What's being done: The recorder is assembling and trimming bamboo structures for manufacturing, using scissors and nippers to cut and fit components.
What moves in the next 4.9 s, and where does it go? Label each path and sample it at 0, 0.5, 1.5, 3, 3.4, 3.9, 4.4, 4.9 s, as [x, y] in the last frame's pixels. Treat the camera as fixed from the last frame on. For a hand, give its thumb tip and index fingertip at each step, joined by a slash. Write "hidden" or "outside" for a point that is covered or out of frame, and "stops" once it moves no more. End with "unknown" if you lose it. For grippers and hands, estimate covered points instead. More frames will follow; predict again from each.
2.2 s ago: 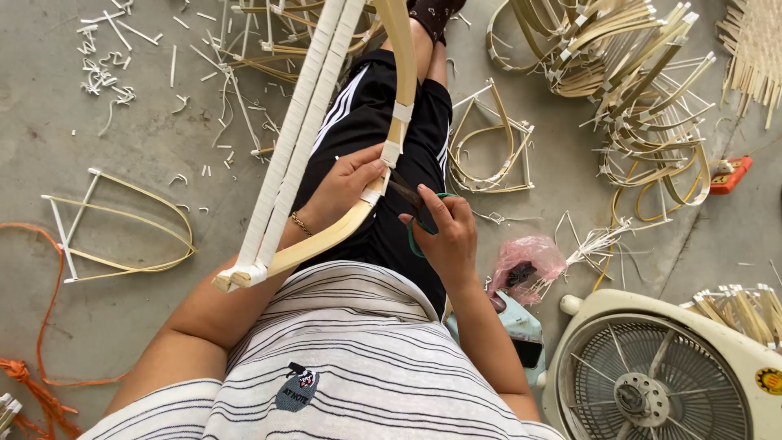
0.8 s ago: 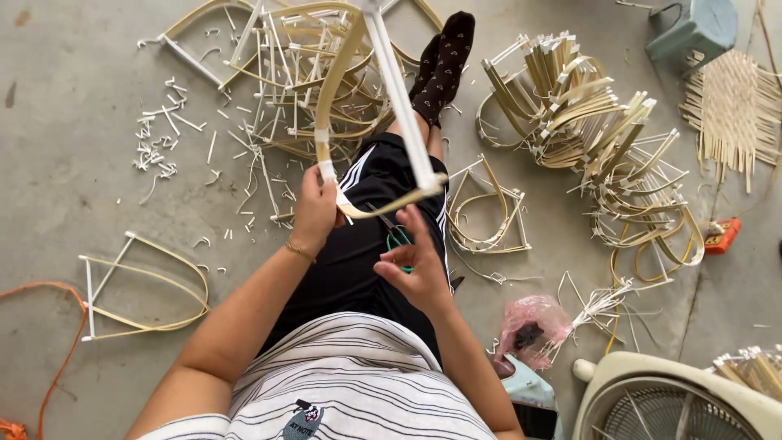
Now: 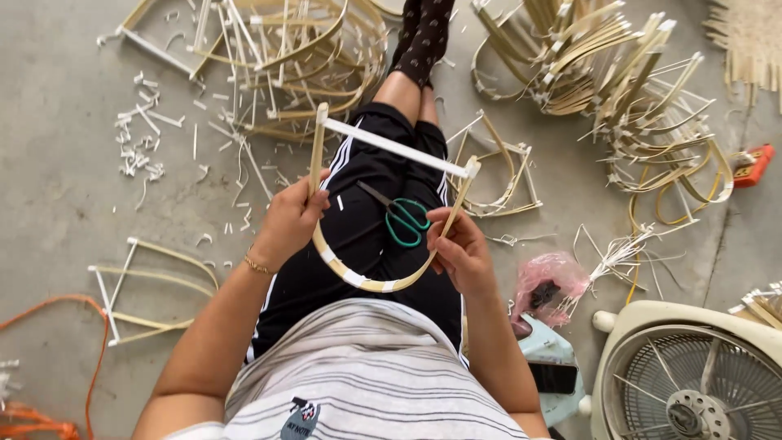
U-shaped bamboo frame with white crossbars: [389, 202] [334, 22] stops
U-shaped bamboo frame with white crossbars: [491, 169] [491, 169] [496, 166] [457, 194] [464, 161] [497, 189] [509, 230] [512, 248]
left hand: [325, 191]/[327, 172] [308, 81]/[281, 65] [375, 182]/[366, 147] [381, 182]/[384, 177] [379, 180]/[383, 168] [414, 185]/[426, 166] [426, 210]/[437, 181] [421, 211]/[430, 183]
right hand: [442, 241]/[432, 216] [474, 235]/[471, 216] [451, 194]/[453, 188] [471, 282]/[460, 261] [481, 230]/[475, 220] [459, 264]/[453, 245] [443, 195]/[447, 179] [439, 200]/[436, 194]

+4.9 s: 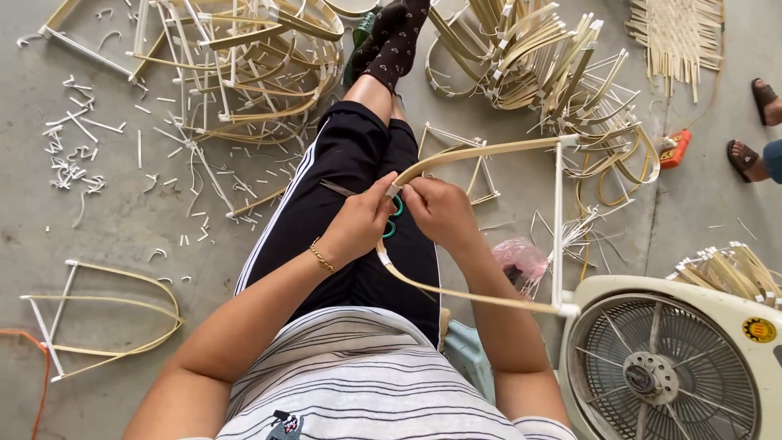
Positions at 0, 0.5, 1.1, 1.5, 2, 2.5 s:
U-shaped bamboo frame with white crossbars: [479, 226] [443, 222] [425, 255] [441, 267] [406, 263] [418, 271]
left hand: [391, 202]/[396, 175] [384, 194]/[389, 181] [371, 219]/[380, 194] [373, 213]/[380, 190] [376, 209]/[386, 186] [365, 228]/[374, 222]
right hand: [406, 188]/[403, 184] [409, 173]/[406, 191] [391, 195]/[396, 174] [378, 189]/[373, 205] [380, 215]/[374, 213] [388, 204]/[381, 223]

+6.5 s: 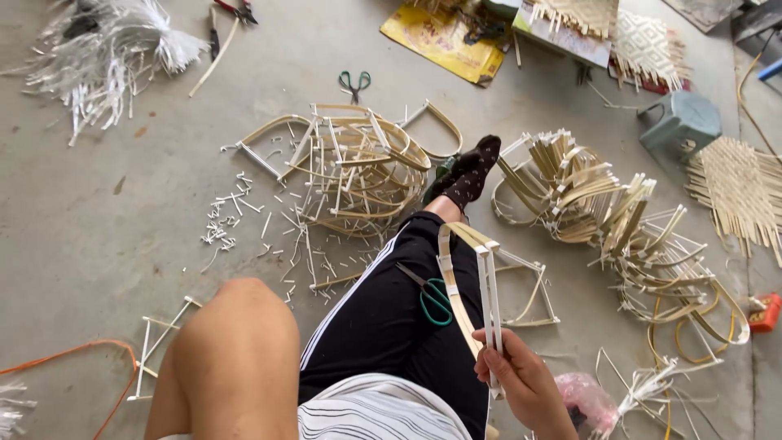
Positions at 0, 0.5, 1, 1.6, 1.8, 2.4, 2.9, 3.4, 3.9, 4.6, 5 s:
U-shaped bamboo frame with white crossbars: [470, 299] [461, 299] [460, 301] [452, 289] [439, 294] [414, 309] [419, 296] [422, 343] [409, 369] [381, 335] [374, 345]
right hand: [489, 352]/[476, 338] [480, 344]/[465, 332] [495, 343]/[478, 332] [506, 330]/[475, 309] [460, 334]/[458, 322] [419, 365]/[425, 350] [453, 323]/[453, 309] [457, 322]/[446, 312] [429, 321]/[415, 329] [475, 316]/[447, 340] [453, 367]/[457, 392]

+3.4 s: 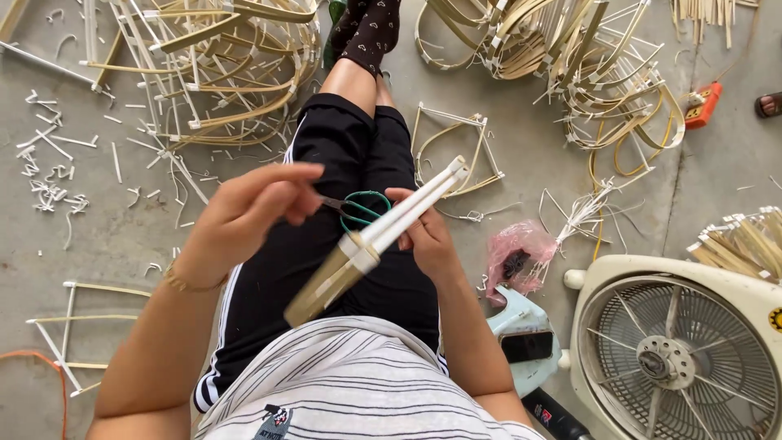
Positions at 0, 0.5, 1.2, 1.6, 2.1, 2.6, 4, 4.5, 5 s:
U-shaped bamboo frame with white crossbars: [373, 244] [361, 285] [317, 264] [310, 282] [310, 298] [319, 285] [265, 318] [275, 328] [298, 343]
red-handled pruning shears: hidden [444, 224] [444, 224] [444, 224] [444, 224] [444, 224] [405, 250] [361, 294] [358, 294]
left hand: [288, 190]/[314, 174] [397, 200]/[407, 196] [356, 230]/[368, 214] [384, 305]/[382, 287] [391, 333]/[381, 317] [395, 311]/[403, 287] [322, 214]/[336, 192] [318, 221]/[333, 201] [338, 230]/[353, 198]
right hand: [406, 212]/[392, 203] [372, 225]/[359, 236] [423, 208]/[397, 240] [408, 270]/[418, 290] [406, 333]/[426, 360] [417, 311]/[416, 341] [425, 290]/[425, 273] [381, 307]/[378, 259] [348, 258]/[354, 215]

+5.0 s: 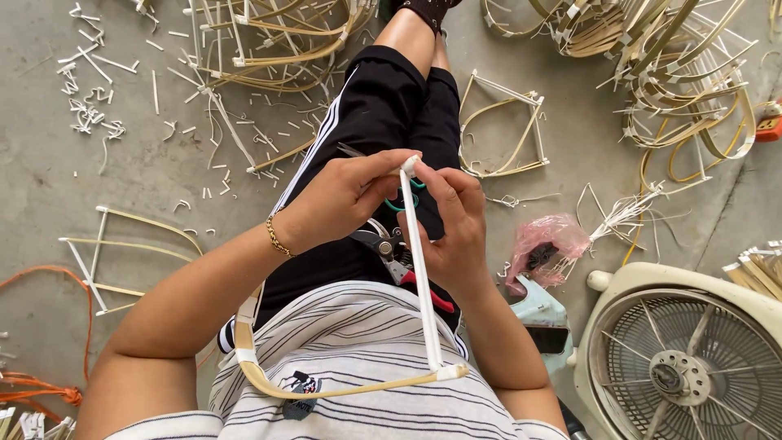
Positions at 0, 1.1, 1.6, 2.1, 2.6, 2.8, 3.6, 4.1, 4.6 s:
U-shaped bamboo frame with white crossbars: [342, 293] [410, 248] [405, 253] [409, 255] [411, 254] [404, 253] [341, 220] [309, 269] [328, 311]
red-handled pruning shears: [398, 259] [398, 259] [398, 259] [398, 259] [398, 259] [398, 259] [405, 239] [460, 226] [424, 248]
left hand: [394, 184]/[417, 151] [394, 167]/[422, 142] [389, 174]/[416, 150] [389, 174]/[413, 150] [389, 176]/[411, 150] [386, 179]/[409, 156] [373, 107]/[390, 67] [375, 165]/[394, 158] [397, 210]/[405, 207]
right hand: [401, 216]/[419, 169] [431, 171]/[420, 132] [427, 177]/[413, 145] [422, 177]/[407, 140] [422, 177]/[408, 143] [420, 178]/[408, 147] [405, 282]/[422, 214] [465, 273]/[440, 242] [429, 296]/[430, 225]

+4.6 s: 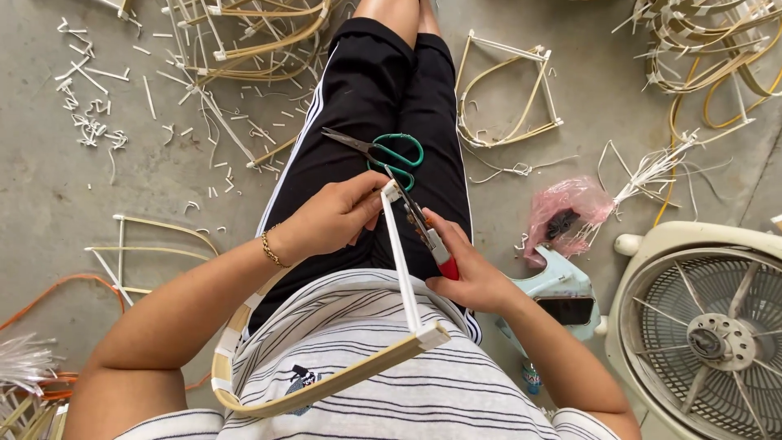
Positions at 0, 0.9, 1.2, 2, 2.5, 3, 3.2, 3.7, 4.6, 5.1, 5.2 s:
U-shaped bamboo frame with white crossbars: [324, 312] [321, 304] [303, 289] [373, 183] [338, 117] [311, 130] [242, 167] [137, 233] [190, 269] [240, 263] [244, 262]
green-handled scissors: [384, 155] [384, 155] [384, 155] [384, 155] [384, 155] [347, 138] [341, 159] [321, 230] [300, 258] [304, 272] [291, 280]
red-handled pruning shears: [425, 232] [419, 230] [420, 201] [514, 137] [467, 185] hidden hidden hidden hidden hidden hidden
left hand: [384, 200]/[395, 196] [383, 202]/[395, 203] [378, 195]/[392, 191] [305, 210]/[318, 163] [278, 115]/[286, 100] [263, 111]/[275, 98] [237, 111]/[268, 96] [228, 105]/[270, 97] [200, 96]/[246, 91] [214, 104]/[256, 90] [195, 89]/[258, 90]
right hand: [430, 285]/[425, 210] [417, 278]/[414, 215] [416, 239]/[420, 221] [460, 178]/[475, 140] [457, 201]/[481, 194] [373, 160]/[375, 139] [377, 168]/[370, 149] [370, 223]/[374, 193] [359, 252]/[363, 221] [355, 275]/[365, 240] [352, 272]/[359, 242]

